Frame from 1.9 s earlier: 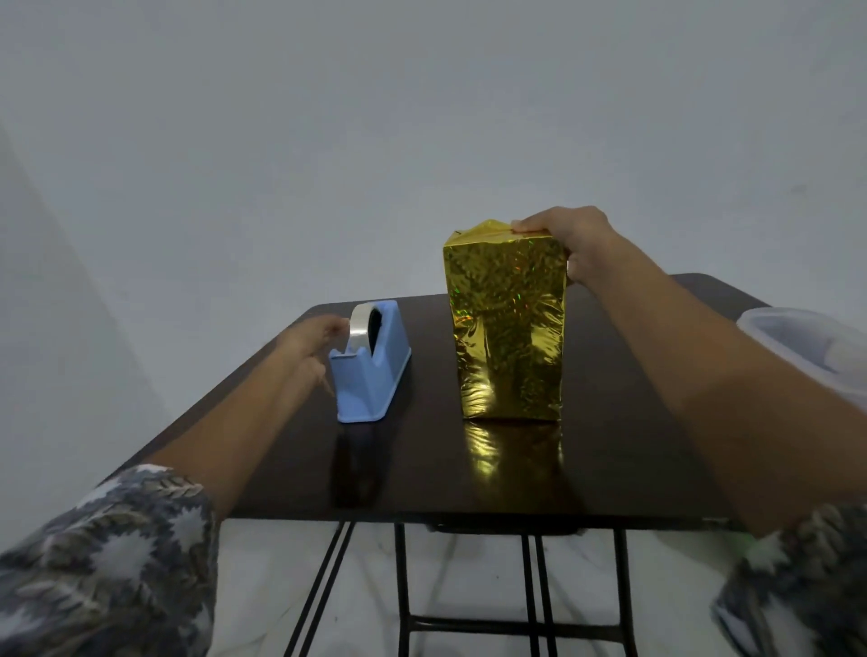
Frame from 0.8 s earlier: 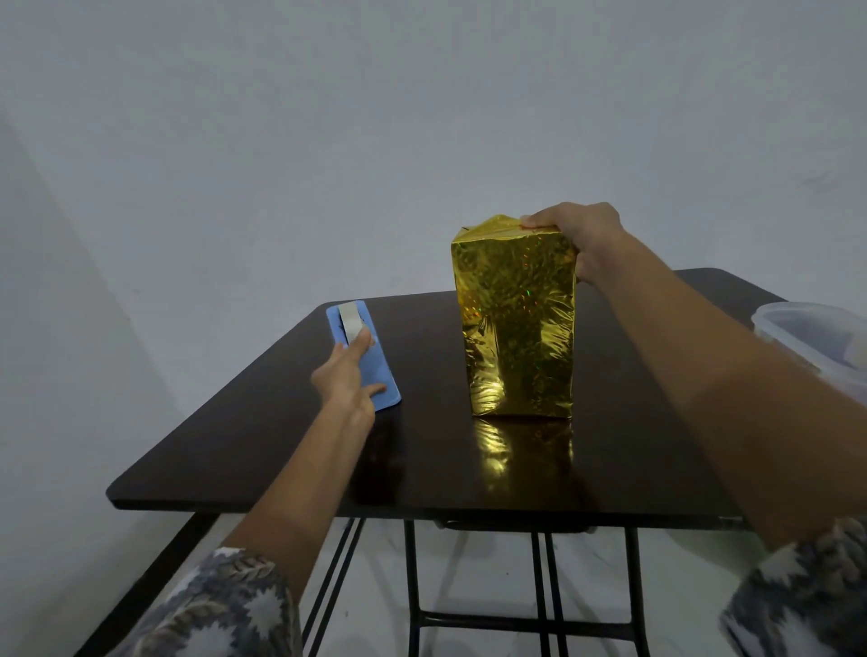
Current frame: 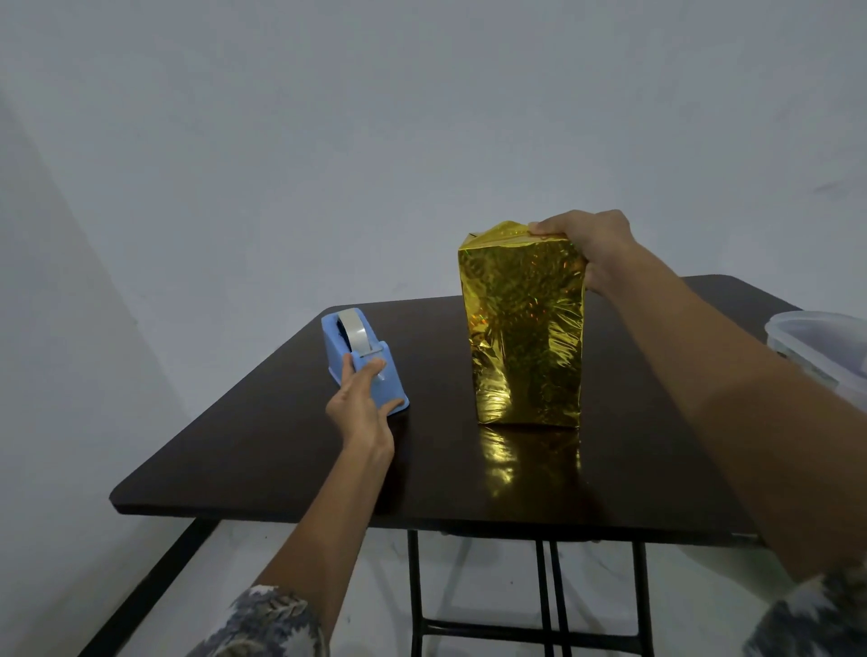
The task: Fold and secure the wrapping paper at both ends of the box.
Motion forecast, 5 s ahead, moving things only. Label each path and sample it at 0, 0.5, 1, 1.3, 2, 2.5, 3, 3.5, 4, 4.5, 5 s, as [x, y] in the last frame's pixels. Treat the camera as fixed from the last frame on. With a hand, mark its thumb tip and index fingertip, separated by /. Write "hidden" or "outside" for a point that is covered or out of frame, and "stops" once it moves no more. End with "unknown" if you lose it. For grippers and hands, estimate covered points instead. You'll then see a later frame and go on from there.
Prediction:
gold wrapped box: [524, 326] [523, 326] [521, 342] stops
blue tape dispenser: [363, 360] [363, 360] [371, 376] stops
piece of clear tape: hidden hidden hidden [464, 178] [504, 216] hidden hidden hidden hidden hidden hidden
left hand: [389, 361]/[368, 359] [385, 346]/[378, 364] [361, 315]/[364, 335] [461, 187]/[464, 203] [502, 215]/[499, 231] [507, 230]/[502, 248] [510, 226]/[511, 235] [512, 227]/[510, 234] [508, 226]/[514, 208] [509, 232]/[499, 228] [527, 208]/[500, 249]
right hand: [517, 227]/[559, 227] [520, 227]/[562, 226] [514, 242]/[538, 238] [515, 240]/[535, 241] [511, 232]/[533, 236] [513, 231]/[540, 232] [518, 231]/[546, 222] [519, 229]/[547, 220] [520, 229]/[548, 219] [524, 228]/[554, 213] [522, 225]/[552, 212]

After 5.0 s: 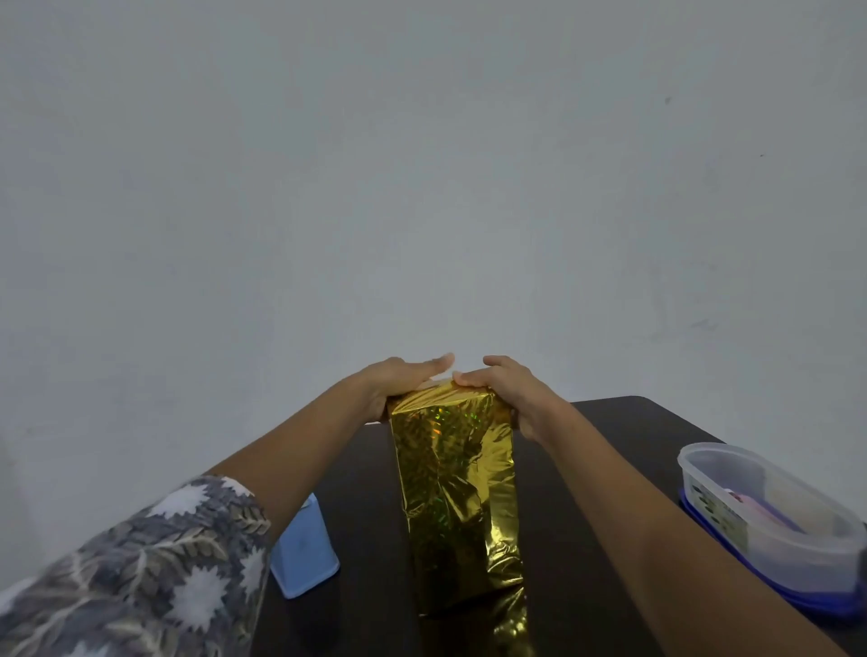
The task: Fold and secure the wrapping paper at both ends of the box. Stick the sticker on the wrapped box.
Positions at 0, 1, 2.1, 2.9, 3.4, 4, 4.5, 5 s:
gold wrapped box: [457, 496] [458, 488] [476, 521] stops
pink floral sticker: hidden hidden hidden hidden [769, 516] [768, 492] [757, 460] [641, 552]
left hand: [455, 356]/[433, 390] [440, 480]/[427, 434] [479, 401]/[470, 385] [778, 517]/[765, 512] [762, 526]/[737, 504] [771, 517]/[751, 468] [765, 458]/[739, 437] [661, 535]/[632, 499]
right hand: [451, 373]/[479, 356] [503, 347]/[487, 363] [564, 405]/[559, 391] [837, 491]/[812, 474] [829, 490]/[821, 476] [827, 492]/[823, 477] [824, 490]/[828, 479] [647, 506]/[639, 486]

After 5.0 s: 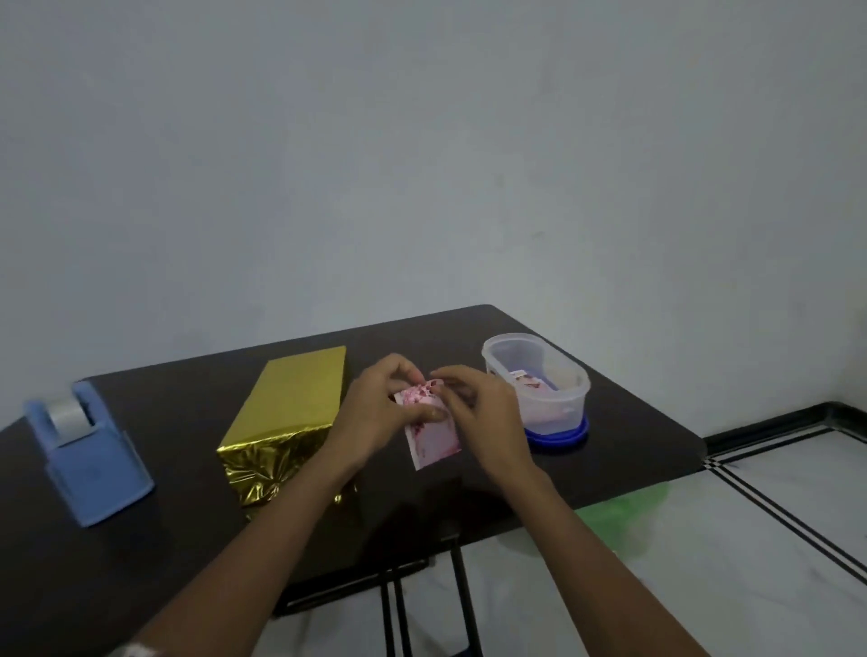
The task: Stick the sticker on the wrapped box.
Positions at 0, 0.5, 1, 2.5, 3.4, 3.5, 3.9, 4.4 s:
pink floral sticker: [428, 424] [415, 432] [424, 422] [467, 356] [337, 339] [326, 341] [301, 355] [293, 314]
white sticker backing paper: hidden hidden hidden [401, 449] [384, 459] stops
left hand: [444, 408]/[423, 382] [417, 407]/[414, 400] [408, 395]/[410, 394] [397, 407]/[397, 397] [307, 334]/[301, 332] [299, 332]/[296, 338] [303, 331]/[298, 332] [282, 328]/[273, 330]
right hand: [436, 386]/[434, 371] [439, 395]/[432, 399] [450, 391]/[454, 382] [490, 349]/[494, 339] [346, 328]/[349, 333] [334, 330]/[335, 335] [292, 328]/[304, 316] [327, 309]/[331, 322]

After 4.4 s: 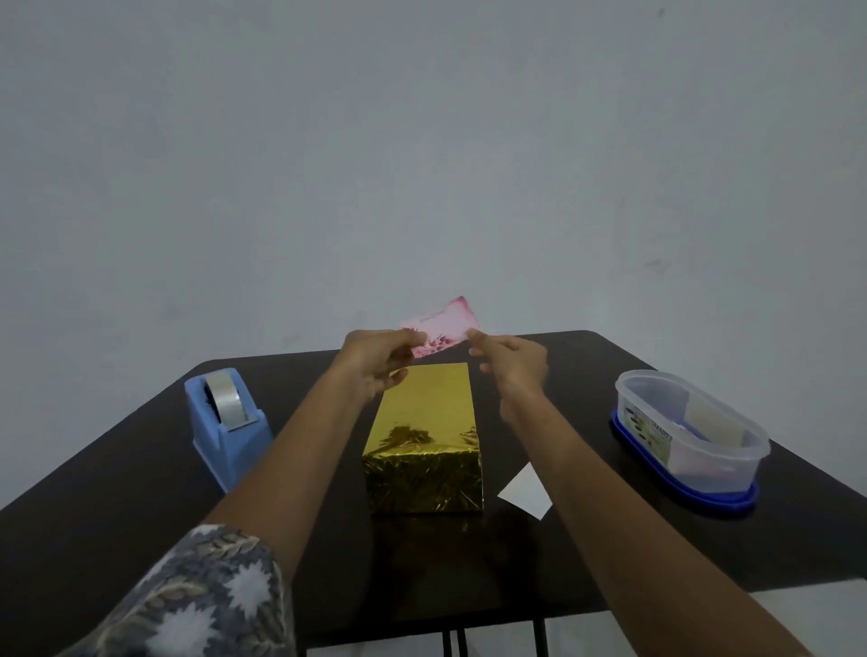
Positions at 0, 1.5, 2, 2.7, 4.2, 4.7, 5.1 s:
pink floral sticker: [440, 328] [431, 384] stops
clear plastic container: [691, 431] [691, 431] [691, 431] [691, 431] [755, 435] [747, 445] [767, 467]
blue container lid: [683, 480] [683, 480] [683, 480] [683, 480] [653, 435] [617, 377] [739, 401]
left hand: [429, 341]/[418, 342] [425, 381]/[405, 381] [394, 367]/[384, 385] [393, 371]/[379, 384] [590, 392]/[588, 384] [602, 331]/[575, 323] [780, 449]/[760, 455]
right hand: [473, 326]/[476, 340] [446, 380]/[465, 381] [449, 374]/[459, 389] [460, 375]/[471, 387] [790, 403]/[790, 421] [776, 414]/[781, 433] [845, 411]/[757, 430]

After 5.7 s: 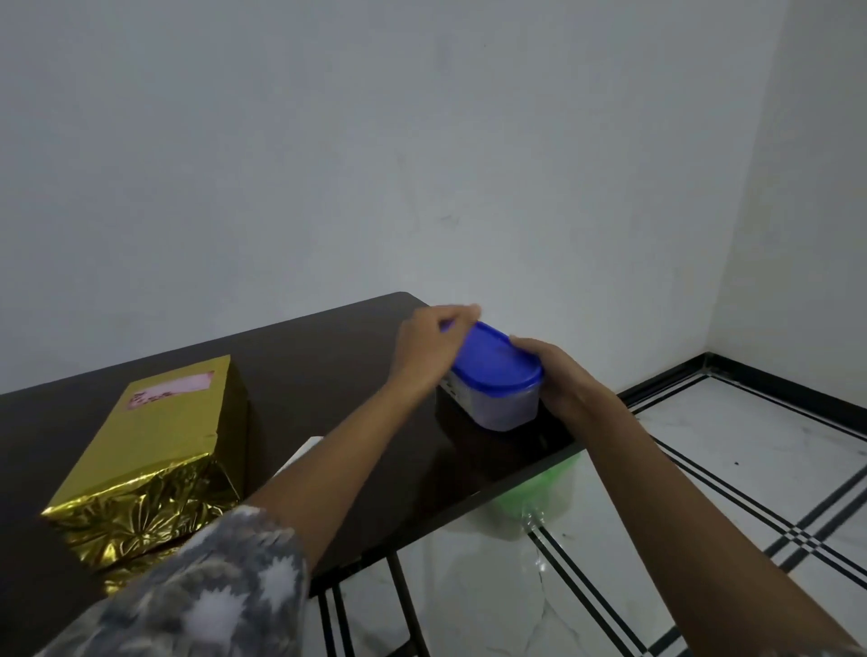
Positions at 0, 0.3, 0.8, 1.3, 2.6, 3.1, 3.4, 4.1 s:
gold wrapped box: [154, 458] [154, 458] [154, 458] [154, 458] [154, 458] [154, 458] [154, 458] [136, 435]
pink floral sticker: [171, 390] [171, 390] [171, 390] [171, 390] [171, 390] [171, 390] [171, 390] [132, 384]
clear plastic container: [492, 390] [486, 390] [470, 392] [470, 384] hidden hidden [435, 381] [435, 381]
blue container lid: [489, 356] [481, 353] [460, 353] [448, 348] hidden hidden [425, 350] [425, 350]
left hand: [478, 306]/[471, 304] [427, 333]/[438, 344] [449, 340]/[417, 348] [422, 364]/[408, 353] outside outside outside [86, 424]/[107, 416]
right hand: [505, 341]/[499, 349] [475, 328]/[476, 344] [464, 333]/[466, 338] [467, 333]/[458, 348] outside outside outside [165, 405]/[171, 389]

